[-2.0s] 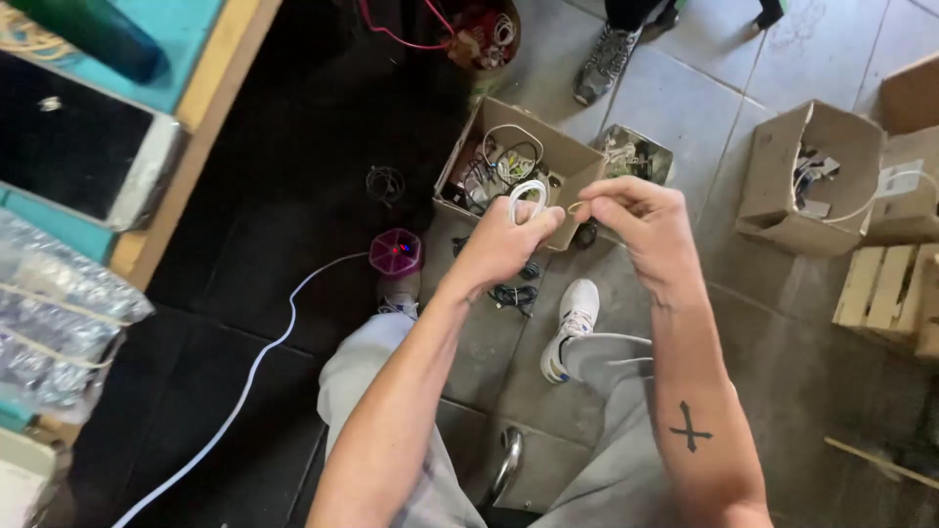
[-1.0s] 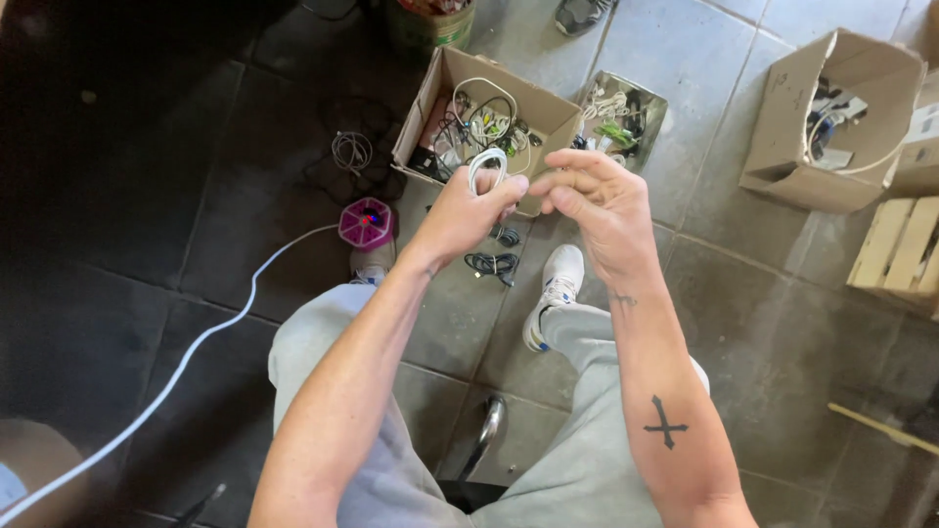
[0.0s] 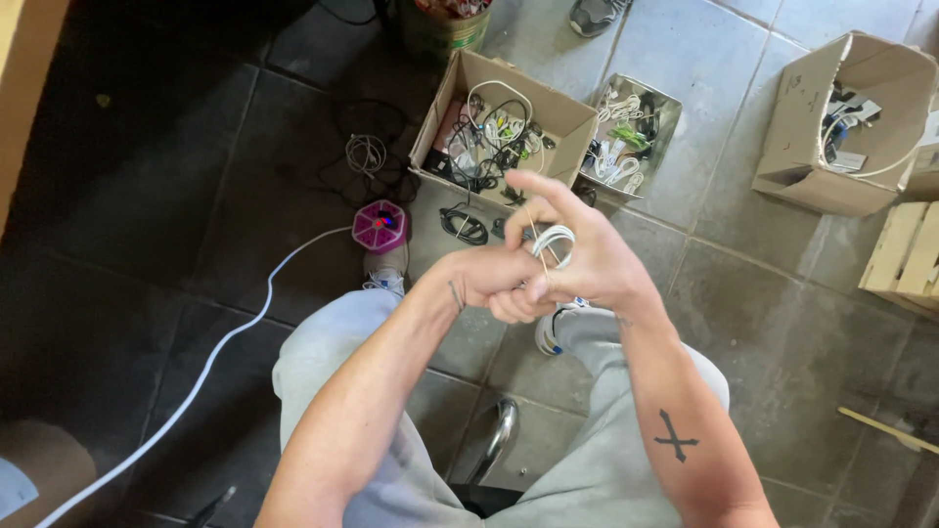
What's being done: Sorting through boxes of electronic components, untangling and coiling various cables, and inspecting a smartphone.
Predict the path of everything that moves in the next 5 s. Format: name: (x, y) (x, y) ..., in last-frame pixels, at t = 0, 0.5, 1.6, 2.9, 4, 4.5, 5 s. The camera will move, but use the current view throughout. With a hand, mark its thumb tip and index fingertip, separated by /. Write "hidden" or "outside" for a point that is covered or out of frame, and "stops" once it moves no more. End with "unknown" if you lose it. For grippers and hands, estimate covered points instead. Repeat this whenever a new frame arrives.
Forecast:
coiled white cable: (552, 246) (528, 191) (489, 159) (566, 226) (581, 229) hidden hidden
tan rubber band: (538, 249) (537, 220) (539, 197) (569, 226) (583, 230) hidden hidden
left hand: (555, 299)/(529, 284) (556, 214)/(539, 231) (522, 171)/(514, 163) (561, 242)/(545, 225) (569, 231)/(558, 213) (563, 271)/(567, 266) (480, 320)/(478, 326)
right hand: (529, 314)/(511, 175) (530, 280)/(513, 245) (583, 199)/(568, 147) (579, 201)/(539, 173) (541, 263)/(540, 256) (549, 255)/(548, 254) (443, 339)/(440, 354)

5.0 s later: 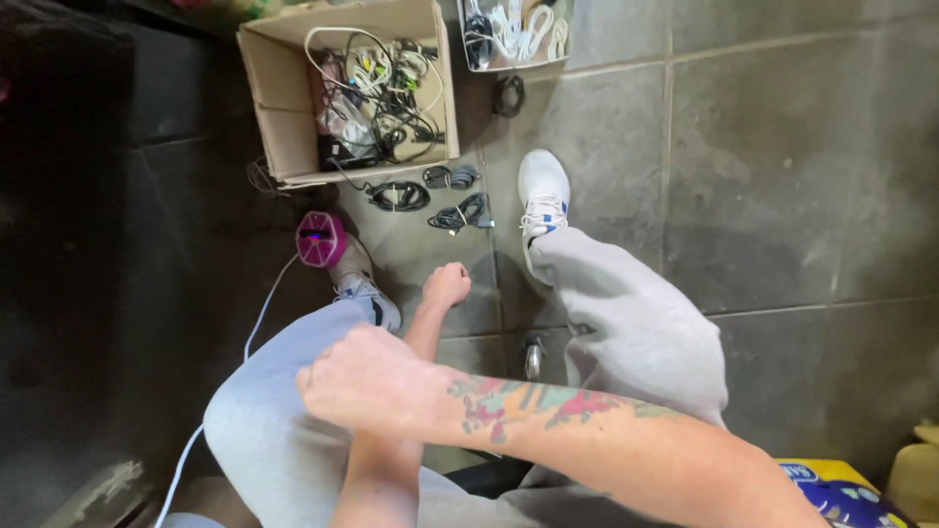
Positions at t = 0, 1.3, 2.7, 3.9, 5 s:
thick black cable: hidden hidden (187, 183) (186, 245) (159, 235)
left hand: (463, 277)/(467, 282) (336, 163)/(344, 153) (158, 271)/(186, 295) (49, 226)/(81, 207) (66, 302)/(199, 247)
right hand: (329, 381)/(332, 396) (347, 322)/(346, 321) (320, 80)/(329, 117) (328, 263)/(344, 262) (261, 172)/(276, 201)

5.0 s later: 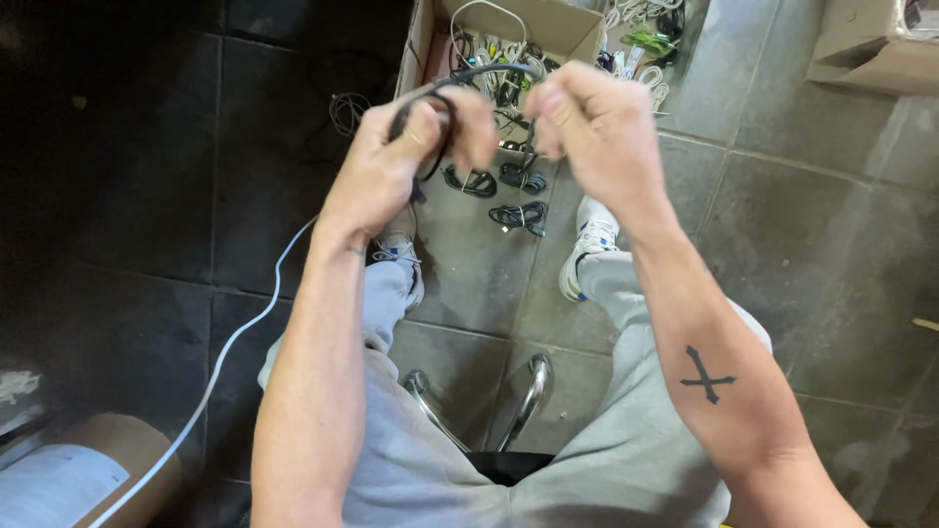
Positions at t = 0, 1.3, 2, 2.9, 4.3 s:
thick black cable: (448, 100) (388, 94) (471, 187) (348, 107) (461, 142)
left hand: (435, 114)/(492, 124) (351, 67)/(421, 27) (509, 255)/(483, 213) (324, 39)/(373, 88) (505, 192)/(456, 118)
right hand: (544, 83)/(531, 117) (532, 110)/(524, 146) (515, 143)/(513, 166) (467, 223)/(478, 234) (494, 197)/(465, 165)

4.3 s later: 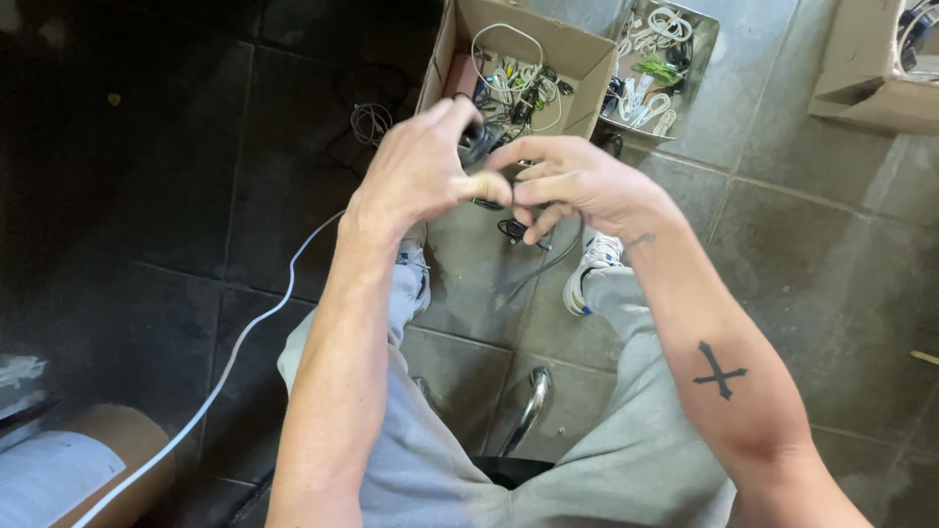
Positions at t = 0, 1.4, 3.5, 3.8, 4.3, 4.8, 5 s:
thick black cable: (481, 150) (437, 108) (492, 91) (499, 97) (388, 88) (496, 129) (513, 126)
left hand: (520, 198)/(477, 128) (484, 104)/(455, 106) (511, 112)/(504, 133) (519, 116)/(519, 135) (450, 72)/(433, 128) (543, 154)/(530, 148) (558, 154)/(551, 142)
right hand: (510, 202)/(484, 172) (503, 195)/(489, 184) outside outside outside (547, 147)/(552, 126) (562, 137)/(567, 115)

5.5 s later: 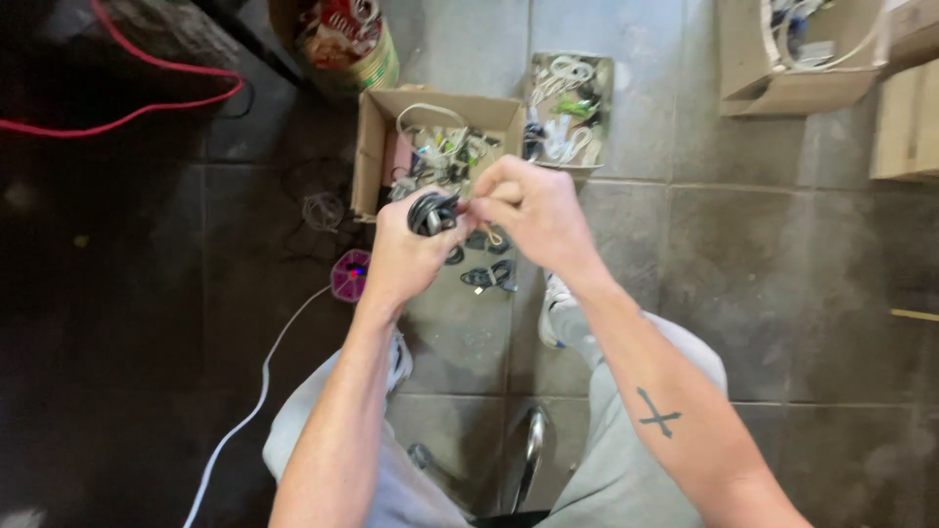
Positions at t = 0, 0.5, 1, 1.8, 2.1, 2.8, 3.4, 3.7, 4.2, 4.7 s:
thick black cable: (433, 214) (398, 179) (370, 181) (460, 261) (440, 232) (448, 233) (467, 244) (416, 168) (416, 174) (429, 171)
tan rubber band: (489, 229) (449, 196) (439, 183) (481, 177) (488, 176) (469, 204) (457, 230) (446, 190) (448, 200) (462, 183)
left hand: (476, 220)/(466, 210) (438, 197)/(435, 205) (416, 185)/(417, 200) (492, 259)/(480, 291) (473, 243)/(483, 247) (466, 236)/(478, 256) (473, 205)/(496, 183) (444, 174)/(432, 182) (427, 194)/(422, 169) (422, 182)/(437, 141)
right hand: (477, 206)/(471, 192) (468, 180)/(445, 157) (445, 197)/(448, 99) (469, 217)/(485, 93) (482, 220)/(498, 91) (468, 235)/(477, 107) (451, 255)/(425, 180) (438, 207)/(462, 131) (444, 191)/(460, 134) (452, 163)/(461, 122)

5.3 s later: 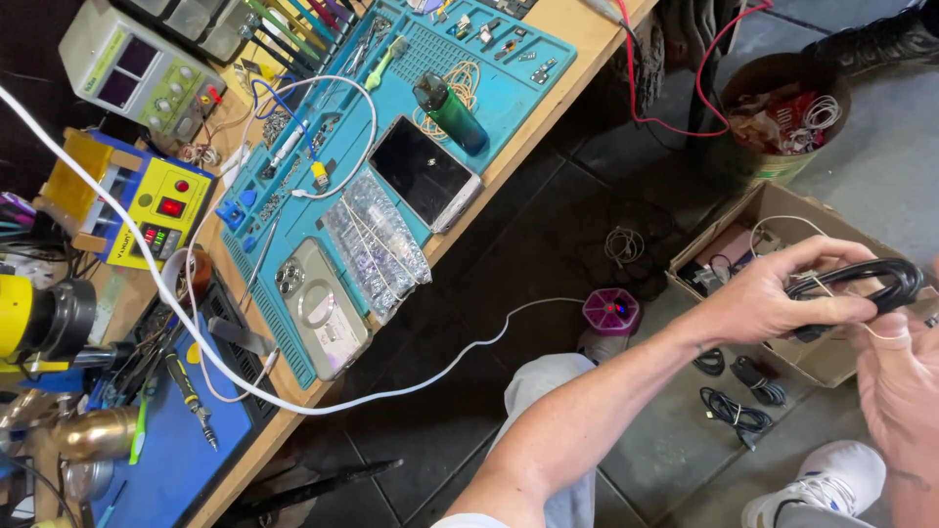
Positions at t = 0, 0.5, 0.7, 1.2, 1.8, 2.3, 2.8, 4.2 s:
thick black cable: (855, 290) (842, 279) (829, 274) (833, 292) (836, 303) (836, 343) (842, 330) (869, 281)
tan rubber band: (858, 317) (866, 292) (863, 285) (860, 313) (878, 321) (839, 339) (836, 328) (861, 279)
left hand: (862, 310)/(875, 263) (850, 293)/(856, 259) (843, 284)/(833, 271) (841, 309)/(860, 273) (837, 319)/(857, 278) (822, 364)/(848, 324) (822, 360)/(848, 322) (825, 287)/(830, 275)
right hand: (891, 303)/(916, 259) (874, 289)/(860, 257) (872, 286)/(914, 242) (882, 303)/(869, 271) (899, 305)/(876, 268) (817, 337)/(870, 265) (837, 333)/(855, 304) (875, 303)/outside

